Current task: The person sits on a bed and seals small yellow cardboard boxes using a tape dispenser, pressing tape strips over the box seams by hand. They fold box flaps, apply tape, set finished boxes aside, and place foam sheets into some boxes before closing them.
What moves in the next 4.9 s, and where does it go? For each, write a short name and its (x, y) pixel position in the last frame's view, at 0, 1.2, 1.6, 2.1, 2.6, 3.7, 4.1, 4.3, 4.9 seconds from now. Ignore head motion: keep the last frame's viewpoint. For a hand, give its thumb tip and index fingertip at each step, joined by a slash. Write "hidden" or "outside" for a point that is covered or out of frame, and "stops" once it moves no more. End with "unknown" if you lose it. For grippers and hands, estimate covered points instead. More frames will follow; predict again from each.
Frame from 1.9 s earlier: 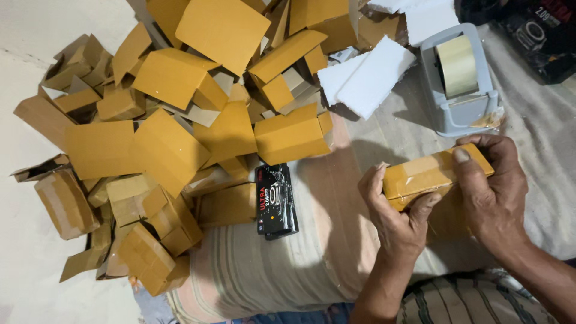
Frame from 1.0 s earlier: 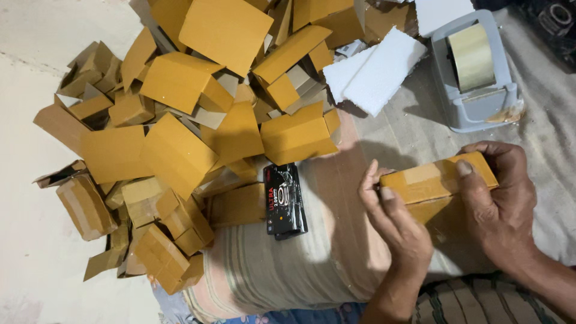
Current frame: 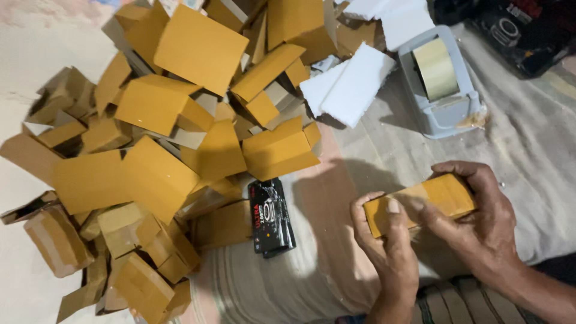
taped yellow cardboard box: (419, 207) (399, 249) (396, 213) (374, 215) (377, 206) (382, 199) (388, 195) (386, 198) (380, 198)
left hand: (390, 205)/(385, 197) (363, 220)/(357, 199) (328, 207)/(327, 200) (331, 210)/(331, 204) (341, 188)/(332, 173) (346, 180)/(337, 172) (342, 181)/(338, 184) (343, 182)/(339, 185) (339, 186)/(336, 184)
right hand: (423, 207)/(444, 173) (391, 207)/(393, 198) (321, 248)/(319, 202) (388, 197)/(389, 162) (390, 193)/(391, 158) (387, 191)/(385, 157) (356, 194)/(353, 167) (365, 187)/(362, 157) (343, 189)/(341, 161)

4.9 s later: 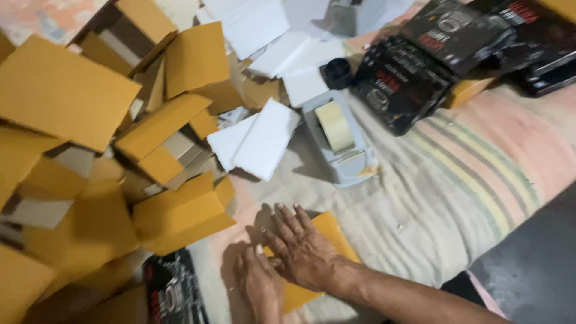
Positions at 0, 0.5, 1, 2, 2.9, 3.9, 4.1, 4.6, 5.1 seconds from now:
taped yellow cardboard box: (306, 261) (297, 275) (309, 281) (306, 283) (460, 195) (464, 207) (463, 208) (454, 208) (452, 199)
left hand: (261, 251)/(256, 248) (262, 256)/(236, 250) (269, 290)/(251, 283) (299, 312)/(291, 288) outside/(424, 306) (346, 298)/(349, 287) (348, 299)/(351, 287) stops
right hand: (269, 262)/(263, 227) (313, 258)/(312, 232) (345, 262)/(347, 226) outside/(392, 292) (497, 234)/(482, 224) (500, 242)/(527, 233) (497, 243)/(542, 228) (498, 258)/(517, 233) (484, 248)/(508, 219)

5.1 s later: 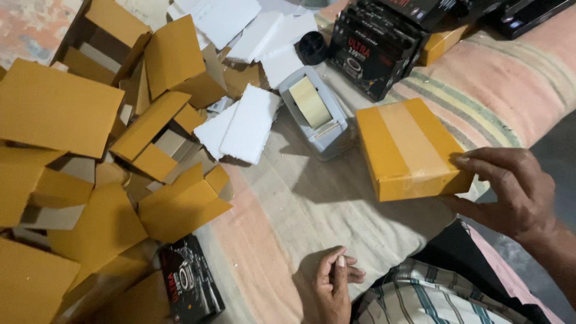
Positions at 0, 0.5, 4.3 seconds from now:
taped yellow cardboard box: (412, 150) (438, 135) hidden
black ULTRA smartwatch box: (189, 279) (189, 279) (176, 273)
left hand: (340, 261)/(344, 250) (339, 260)/(340, 249) (216, 278)/(171, 288)
right hand: (447, 192)/(461, 160) (459, 170)/(508, 136) (341, 210)/(345, 206)

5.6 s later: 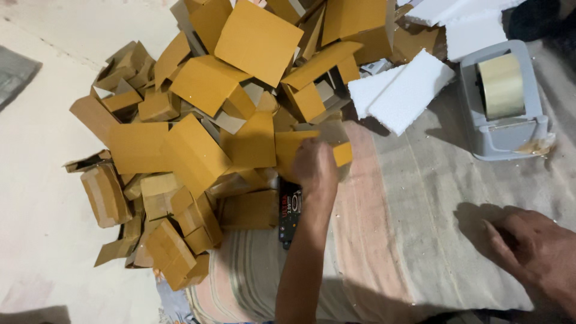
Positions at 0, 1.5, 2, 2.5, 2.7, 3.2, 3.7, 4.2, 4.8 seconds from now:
open yellow cardboard box: (311, 151) (457, 218) (457, 219) (452, 224) (453, 226) (422, 196) (428, 201) (425, 201) (422, 196)
left hand: (324, 151)/(314, 150) (391, 203)/(400, 194) (384, 230)/(365, 196) (396, 214)/(369, 196) (402, 219)/(382, 201) (378, 229)/(375, 202) (395, 213)/(378, 183) (405, 224)/(394, 184) (363, 203)/(366, 169)
right hand: (484, 236)/(487, 220) (519, 206)/(525, 173) (505, 196)/(509, 177) (486, 216)/(518, 182) (492, 212)/(535, 193) (474, 239)/(478, 195) (477, 200)/(477, 202) (438, 226)/(446, 210) (462, 146)/(466, 138)

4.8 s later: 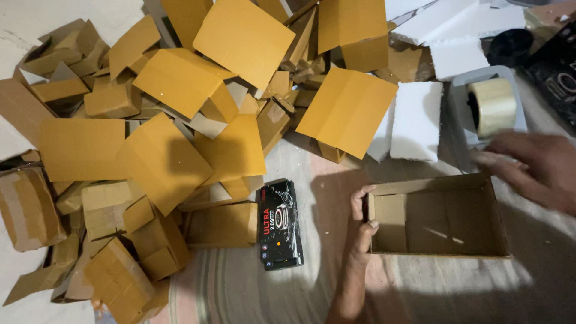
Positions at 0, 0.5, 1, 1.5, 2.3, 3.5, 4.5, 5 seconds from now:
open yellow cardboard box: (436, 218) (441, 223) (449, 228) (456, 229) (456, 218) (454, 217) (439, 228) (431, 233)
white foam sheet: (417, 121) (424, 106) (528, 135) (489, 218) (454, 212) (446, 216) stops
black ULTRA smartwatch box: (280, 222) (280, 222) (280, 222) (280, 222) (280, 222) (280, 222) (282, 210) (412, 229)
left hand: (374, 224)/(373, 187) (381, 229)/(378, 190) (388, 237)/(383, 196) (397, 244)/(387, 203) (446, 251)/(452, 225) (471, 234)/(471, 232) (300, 234)/(259, 216) (462, 267)/(430, 208)
right hand: (473, 168)/(472, 159) (424, 143)/(386, 148) (502, 158)/(502, 118) (509, 238)/(530, 215) (482, 230)/(501, 223) (488, 267)/(494, 249) unknown

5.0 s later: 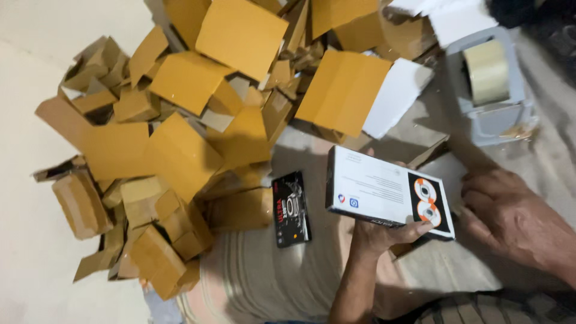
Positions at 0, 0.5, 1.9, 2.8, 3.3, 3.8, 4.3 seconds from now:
open yellow cardboard box: (419, 198) (439, 194) (417, 197) (413, 202) (410, 206) (414, 203) (417, 198)
black ULTRA smartwatch box: (390, 193) (419, 181) (431, 196) (413, 199) stops
left hand: (429, 221)/(398, 171) (441, 221)/(391, 152) (424, 202)/(434, 174) (415, 257)/(394, 234) (409, 269)/(402, 246) (371, 241)/(376, 198) (405, 193)/(404, 168)
right hand: (466, 218)/(467, 203) (472, 241)/(480, 214) (478, 233)/(482, 210) (484, 216)/(472, 175) (479, 245)/(466, 205) (493, 229)/(485, 220) (467, 231)/(463, 201)

